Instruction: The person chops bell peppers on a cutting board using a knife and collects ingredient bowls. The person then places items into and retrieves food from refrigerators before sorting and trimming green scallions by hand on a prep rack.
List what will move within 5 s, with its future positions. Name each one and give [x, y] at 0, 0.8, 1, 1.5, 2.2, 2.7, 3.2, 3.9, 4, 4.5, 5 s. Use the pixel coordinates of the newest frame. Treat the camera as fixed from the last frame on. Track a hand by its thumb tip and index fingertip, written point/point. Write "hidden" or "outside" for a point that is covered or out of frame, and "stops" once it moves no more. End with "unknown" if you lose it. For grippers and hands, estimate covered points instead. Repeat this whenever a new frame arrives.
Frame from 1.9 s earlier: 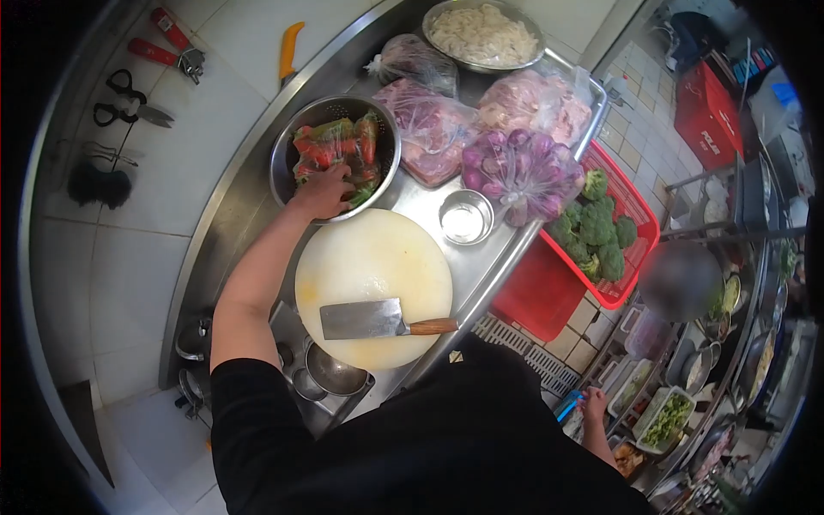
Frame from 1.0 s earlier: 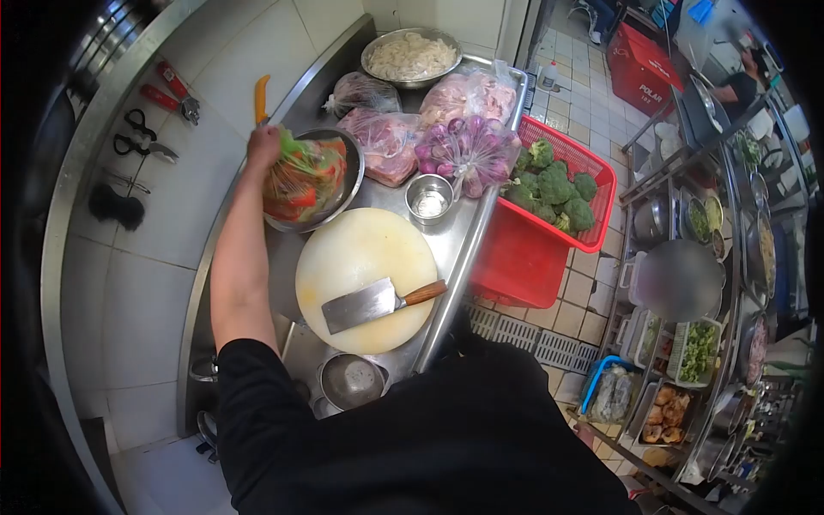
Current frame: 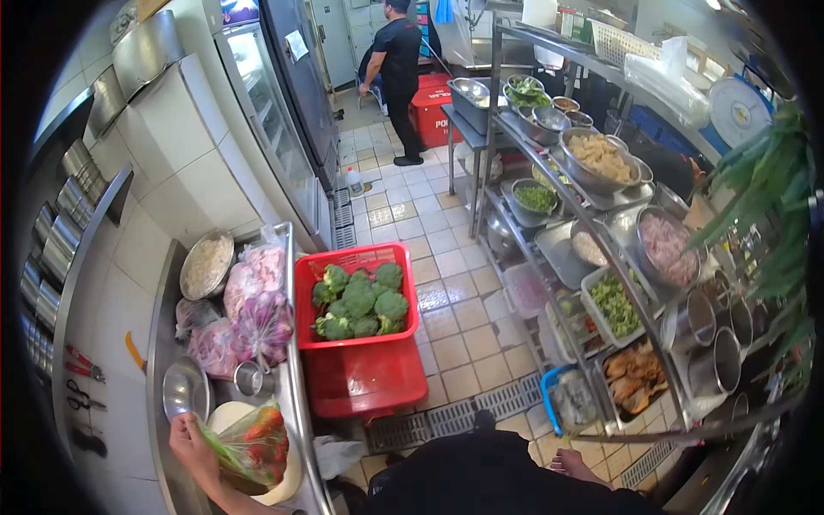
plastic bag of bell peppers: [252, 445] [341, 289] [353, 224] [368, 151] [338, 135] [339, 105] [340, 100] [341, 83] stops
left hand: [185, 412]/[195, 423] [291, 250]/[294, 263] [317, 196]/[318, 206] [342, 133]/[344, 141] [322, 126]/[322, 132] [326, 99]/[328, 103] [327, 95]/[329, 99] [336, 81]/[336, 84] stops
right hand: [557, 453]/[557, 453] [571, 363]/[576, 366] [553, 320]/[557, 328] [519, 257]/[523, 263] [471, 181]/[475, 185] [451, 163]/[452, 167] [431, 117]/[432, 120] [429, 123]/[431, 125] [425, 120]/[427, 121] [366, 93]/[367, 97] [369, 100]/[370, 103]

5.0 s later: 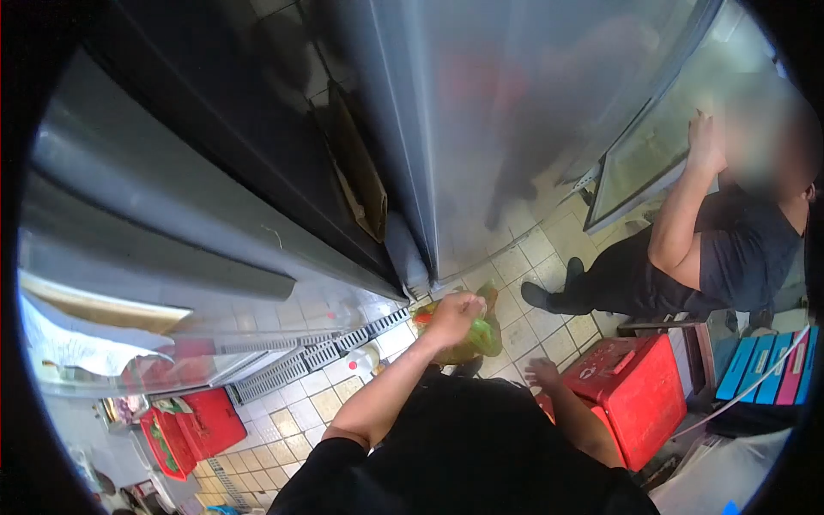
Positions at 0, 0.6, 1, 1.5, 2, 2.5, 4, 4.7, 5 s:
plastic bag of bell peppers: [474, 335] [474, 334] [478, 329] [480, 320] [510, 302] [570, 262] [687, 127] [688, 57] [660, 24]
glass refrigerator door: [669, 135] [669, 135] hidden hidden hidden hidden [737, 132] [751, 69] [751, 69]
left hand: [484, 300]/[480, 311] [484, 303]/[483, 312] [490, 301]/[489, 308] [491, 289]/[490, 296] [533, 265]/[529, 275] [595, 226]/[589, 235] [689, 93]/[687, 99] [714, 61]/[712, 58] [673, 27]/[670, 23]
right hand: [532, 361]/[528, 364] [537, 397]/[533, 401] [542, 394]/[538, 397] [539, 383]/[536, 387] [561, 306]/[555, 306] [684, 110]/[680, 109] [718, 202]/[722, 198] [695, 74]/[679, 61] [666, 25]/[656, 17]

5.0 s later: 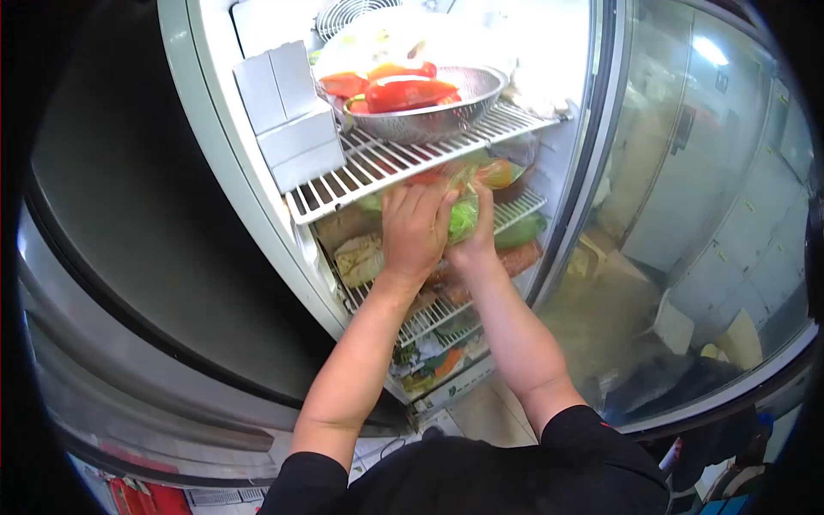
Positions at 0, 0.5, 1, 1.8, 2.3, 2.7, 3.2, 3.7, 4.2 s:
plastic bag of bell peppers: [453, 193] [418, 177] [391, 178] [391, 178] hidden hidden hidden hidden hidden
glass refrigerator door: [689, 225] [689, 225] [689, 225] [659, 215] [554, 332] hidden hidden hidden hidden
left hand: [458, 197]/[450, 192] [416, 170]/[404, 148] [435, 270]/[424, 241] [369, 468]/[362, 457] outside outside outside unknown
right hand: [478, 179]/[452, 176] [442, 142]/[434, 144] [788, 342]/[788, 335] [642, 389]/[636, 397] [482, 430]/[483, 439] [341, 467]/[351, 470] [251, 502]/[257, 503] [231, 513]/outside [196, 509]/[198, 511]

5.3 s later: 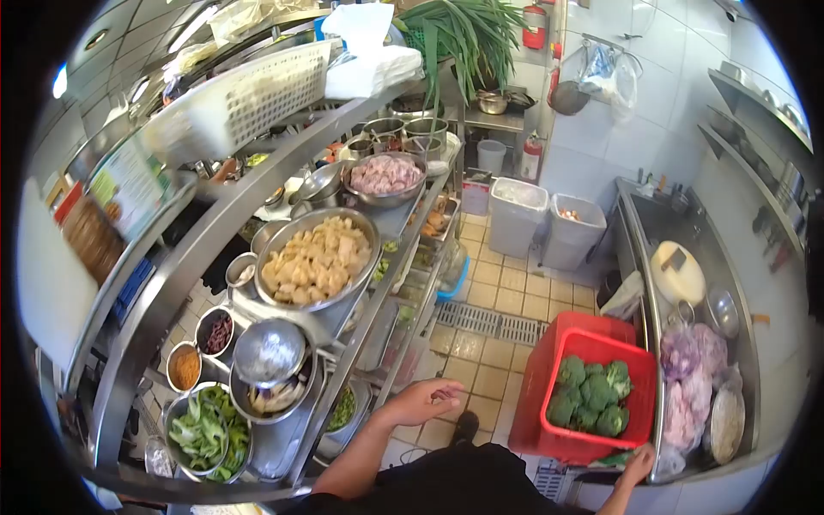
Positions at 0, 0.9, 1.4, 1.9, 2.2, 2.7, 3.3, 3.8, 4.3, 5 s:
bunch of green scallion leaves: hidden [427, 64] [423, 49] [432, 45] [436, 47] [443, 49] [448, 51] [449, 65] [439, 51] [437, 47]
left hand: [459, 406]/[463, 389] [484, 189]/[480, 181] [445, 44]/[436, 32] [428, 35]/[417, 23] [422, 39]/[415, 23] [425, 41]/[413, 25] [440, 40]/[447, 37] [447, 54]/[455, 58] [454, 30]/[439, 25] [449, 34]/[429, 19]
right hand: [649, 447]/[647, 447] [415, 19]/[411, 14] [403, 14]/[401, 11] [408, 15]/[402, 12] [413, 15]/[410, 14] [418, 17]/[421, 16] [454, 43]/[447, 37] [416, 9]/[410, 8] [404, 8]/[399, 6] [411, 10]/[407, 11]

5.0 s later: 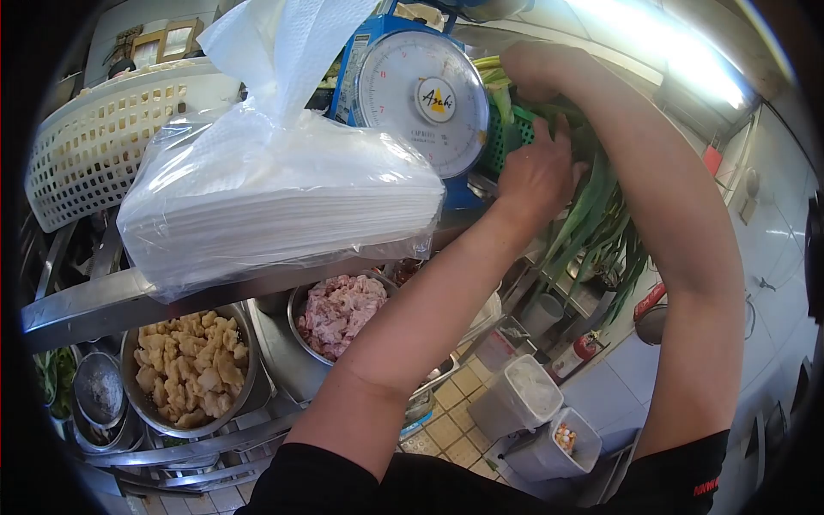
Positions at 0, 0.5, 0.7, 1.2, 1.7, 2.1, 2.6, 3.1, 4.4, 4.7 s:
bunch of green scallion leaves: [541, 183] [541, 174] [534, 178] [534, 181] [545, 175] [545, 172] [562, 182] [594, 312] [468, 308] [495, 223]
scallion leaf with pale base: [513, 127] [513, 127] [513, 127] [513, 127] [513, 127] [513, 127] [513, 127] [513, 127] [555, 201] [578, 244]
left hand: [576, 170]/[559, 120] [572, 163]/[565, 130] [561, 160]/[562, 145] [565, 165]/[564, 164] [573, 164]/[564, 152] [570, 159]/[568, 139] [601, 165]/[576, 117] [610, 360]/[582, 270] [497, 280]/[500, 283] [605, 143]/[581, 109]
right hand: [538, 86]/[532, 85] [531, 98]/[535, 99] [531, 111]/[528, 113] [534, 123]/[531, 115] [535, 100]/[533, 97] [539, 96]/[541, 95] [639, 54]/[644, 84] [633, 295]/[623, 281] [542, 151]/[531, 164] [555, 159]/[548, 171]

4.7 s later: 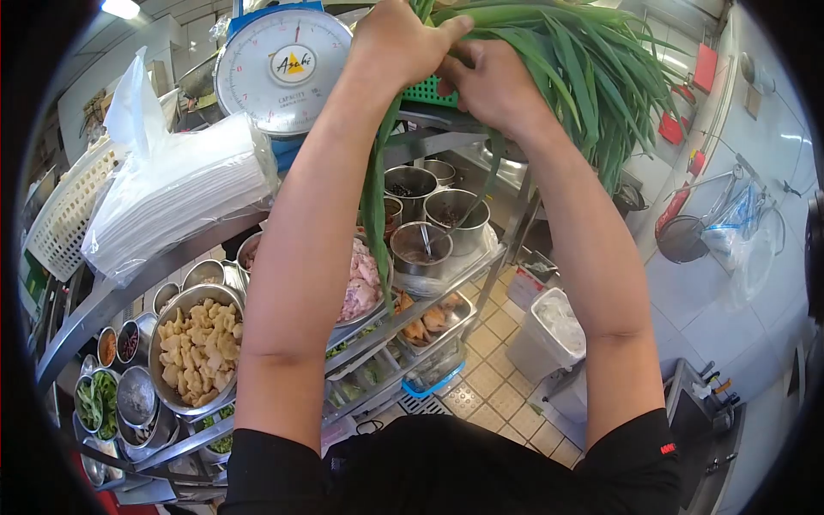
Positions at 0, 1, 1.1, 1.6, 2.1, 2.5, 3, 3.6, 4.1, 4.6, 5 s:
bunch of green scallion leaves: [379, 148] [484, 288] [496, 299] [488, 303] [493, 299] [434, 292] [395, 185] [399, 109] [433, 107] [439, 129] [438, 138]
scallion leaf with pale base: [494, 144] [526, 292] [540, 301] [611, 346] [519, 302] hidden hidden hidden hidden hidden hidden
left hand: [472, 21]/[439, 2] [512, 284]/[507, 270] [519, 293]/[516, 275] [503, 257]/[510, 264] [523, 298]/[522, 276] [457, 291]/[457, 283] [412, 176]/[424, 158] [407, 47]/[414, 40] [439, 52]/[430, 22] [463, 60]/[460, 24] [461, 65]/[459, 25]
right hand: [438, 62]/[443, 78] [506, 309]/[512, 289] [536, 317]/[540, 303] [625, 315]/[621, 317] [528, 280]/[527, 275] [560, 248]/[565, 232] outside [478, 14]/[484, 11] outside outside outside

